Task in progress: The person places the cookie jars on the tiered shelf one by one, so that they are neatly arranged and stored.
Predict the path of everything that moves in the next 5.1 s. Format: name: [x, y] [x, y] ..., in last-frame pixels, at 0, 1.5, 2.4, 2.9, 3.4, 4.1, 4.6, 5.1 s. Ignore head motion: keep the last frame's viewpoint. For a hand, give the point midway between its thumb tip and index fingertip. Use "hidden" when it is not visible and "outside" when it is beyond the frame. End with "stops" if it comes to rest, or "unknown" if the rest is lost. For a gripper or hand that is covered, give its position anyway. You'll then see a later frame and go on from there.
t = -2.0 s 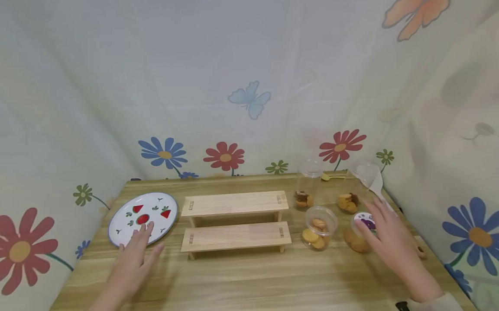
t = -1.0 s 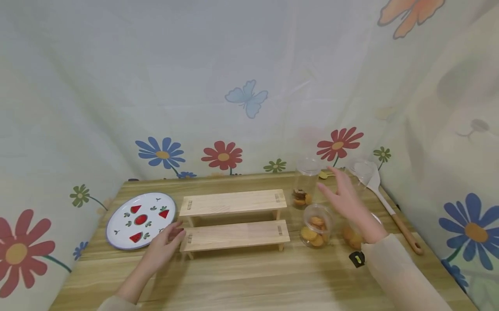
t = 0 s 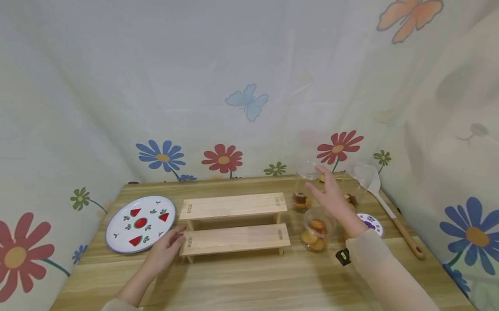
tall clear cookie jar: [305, 187] [305, 188] [308, 179] [308, 170] [300, 164] [274, 168] [243, 174] [220, 180]
right hand: [305, 174] [305, 171] [306, 163] [305, 153] [299, 147] [279, 149] [245, 151] [218, 157]

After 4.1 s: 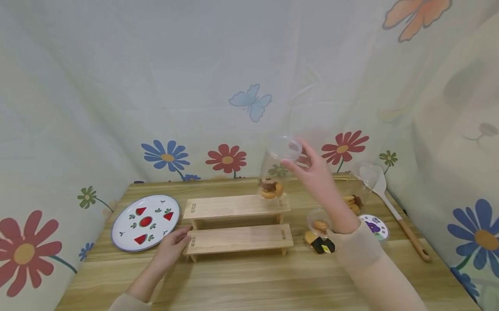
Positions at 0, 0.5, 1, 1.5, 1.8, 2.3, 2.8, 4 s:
tall clear cookie jar: [278, 168] [246, 174] [223, 180] [215, 182] stops
right hand: [282, 149] [248, 151] [222, 157] [210, 158] [209, 159] [214, 158] [229, 158] [338, 165]

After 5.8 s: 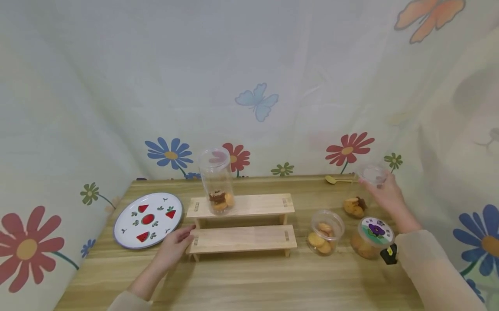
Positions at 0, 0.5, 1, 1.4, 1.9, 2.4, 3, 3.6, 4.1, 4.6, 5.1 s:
tall clear cookie jar: [364, 190] [364, 189] [356, 183] [347, 178] [333, 174] [317, 173] [284, 178] [268, 181] stops
right hand: [364, 173] [363, 172] [356, 165] [345, 163] [331, 159] [318, 159] [284, 160] [265, 160] [262, 158] [271, 165] [294, 181]

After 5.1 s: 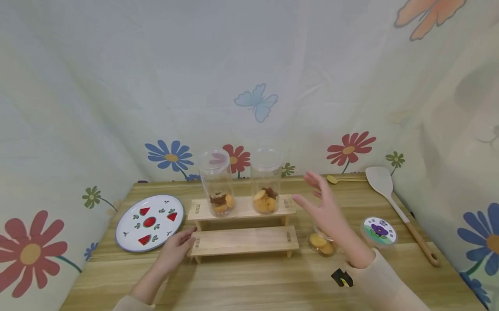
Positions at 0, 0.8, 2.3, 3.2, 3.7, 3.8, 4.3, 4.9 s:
short cookie jar with clear lid: [322, 239] [322, 239] [328, 232] [314, 233] [287, 240] [282, 241] [253, 238] [232, 235]
right hand: [294, 182] [318, 211] [325, 218] [310, 219] [282, 227] [276, 229] [246, 225] [228, 223]

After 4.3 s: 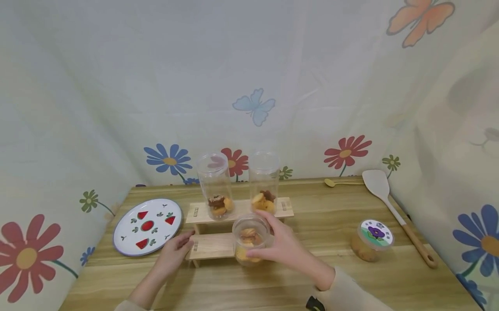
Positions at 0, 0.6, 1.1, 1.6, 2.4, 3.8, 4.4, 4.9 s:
short cookie jar with clear lid: [251, 240] [231, 237] [225, 236] stops
right hand: [245, 228] [226, 226] [220, 225] [217, 226] [219, 224] [282, 235] [351, 218] [370, 224]

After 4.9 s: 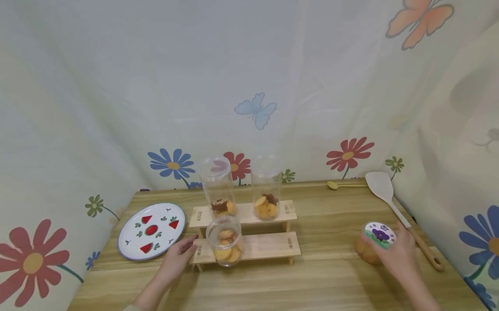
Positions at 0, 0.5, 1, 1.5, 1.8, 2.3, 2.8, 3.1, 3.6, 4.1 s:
short cookie jar with purple flower lid: [375, 242] [376, 243] [369, 242] [348, 240] [334, 240] [307, 241] [287, 241] [279, 240] [275, 238] [274, 238]
right hand: [374, 227] [369, 232] [362, 232] [340, 229] [326, 229] [298, 234] [279, 232] [272, 232] [268, 231] [267, 230]

